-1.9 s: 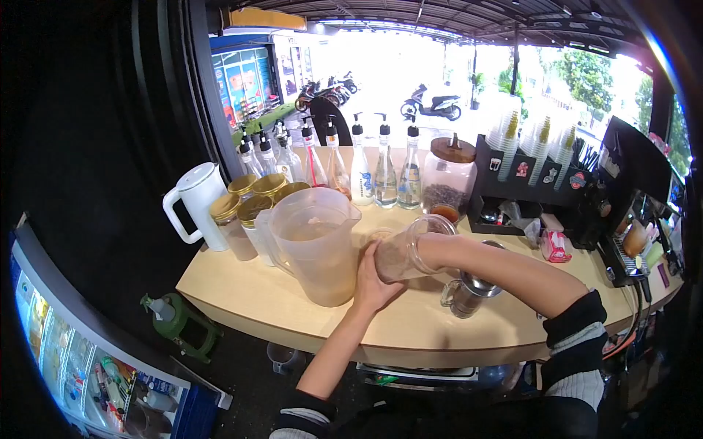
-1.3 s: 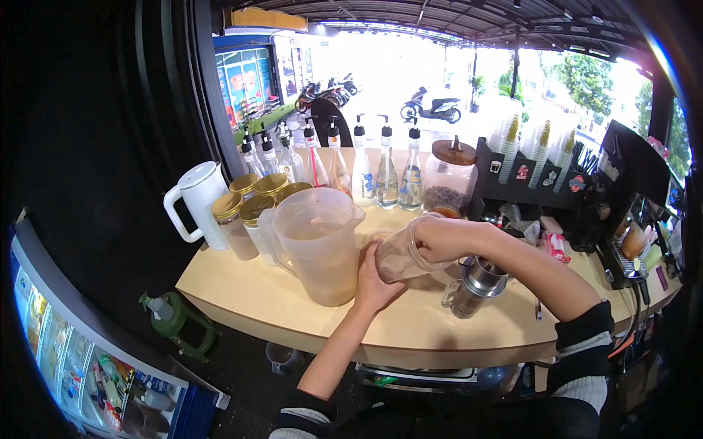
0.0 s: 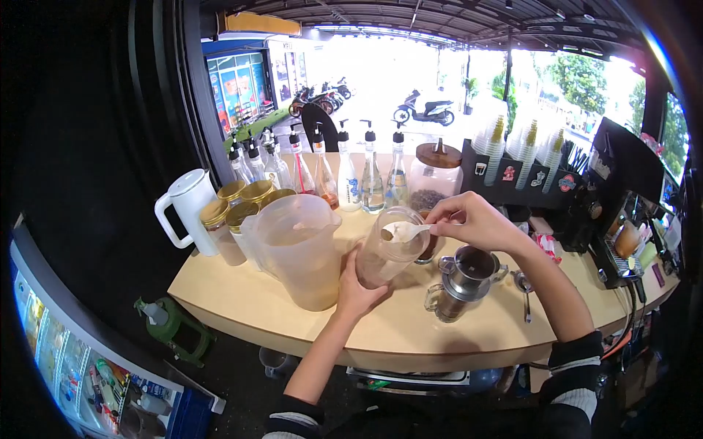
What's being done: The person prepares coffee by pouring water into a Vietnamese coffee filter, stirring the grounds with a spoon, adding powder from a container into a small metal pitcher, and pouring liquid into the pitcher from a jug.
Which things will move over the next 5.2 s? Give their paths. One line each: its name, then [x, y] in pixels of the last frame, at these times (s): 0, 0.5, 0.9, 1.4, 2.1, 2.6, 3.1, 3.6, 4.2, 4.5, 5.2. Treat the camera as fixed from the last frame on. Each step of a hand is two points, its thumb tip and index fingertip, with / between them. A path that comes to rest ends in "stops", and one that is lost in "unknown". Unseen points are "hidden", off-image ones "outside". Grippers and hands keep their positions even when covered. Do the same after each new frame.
white plastic spoon: [415, 229] [502, 234] [510, 250] [502, 247] [511, 249] [505, 248] [508, 251] [503, 256] [496, 245] [476, 227] hidden
left hand: [389, 285]/[359, 244] [398, 289]/[370, 254] [397, 290]/[370, 256] [398, 290]/[371, 254] [398, 289]/[372, 255] [398, 289]/[370, 256] [396, 288]/[373, 256] [399, 290]/[372, 255] [397, 288]/[370, 256] [398, 290]/[369, 257] [394, 287]/[360, 252]
right hand: [435, 231]/[431, 227] [518, 239]/[516, 232] [523, 255]/[521, 250] [514, 252]/[512, 246] [525, 256]/[522, 250] [515, 256]/[514, 249] [518, 257]/[517, 252] [515, 264]/[514, 258] [507, 254]/[506, 248] [490, 234]/[488, 228] [442, 213]/[436, 202]

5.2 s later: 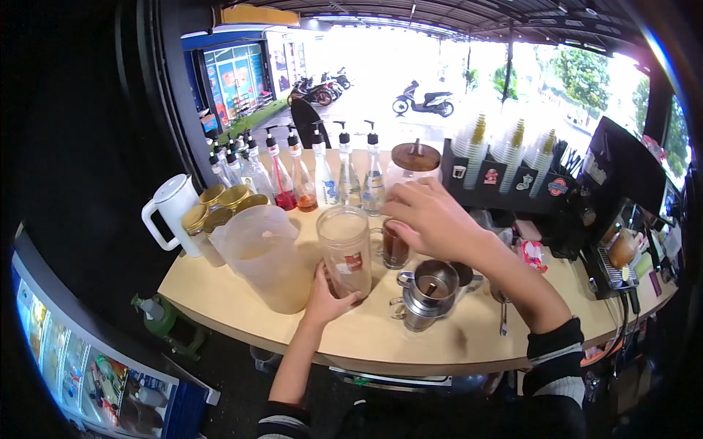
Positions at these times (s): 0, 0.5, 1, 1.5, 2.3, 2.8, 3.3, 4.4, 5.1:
small steel pitcher: [462, 279] [462, 279] [481, 289] [486, 288] [503, 322] [329, 344] [316, 326] [317, 321] [317, 321]
large translucent plastic jug: [265, 259] [265, 259] [265, 259] [265, 259] [265, 259] [275, 256] [268, 261] [257, 280] [258, 279]
left hand: [361, 295]/[329, 259] [381, 314]/[348, 287] [421, 310]/[401, 270] [426, 302]/[409, 262] [363, 318]/[343, 293] [231, 256]/[236, 242] [221, 226]/[240, 216] [240, 257]/[251, 243] [242, 259]/[254, 247]
right hand: [395, 231]/[389, 219] [481, 280]/[482, 270] [483, 287]/[486, 290] [491, 285]/[496, 286] [525, 298]/[526, 297] [367, 328]/[376, 328] [356, 317]/[361, 322] [350, 313]/[351, 319] [351, 315]/[352, 320]

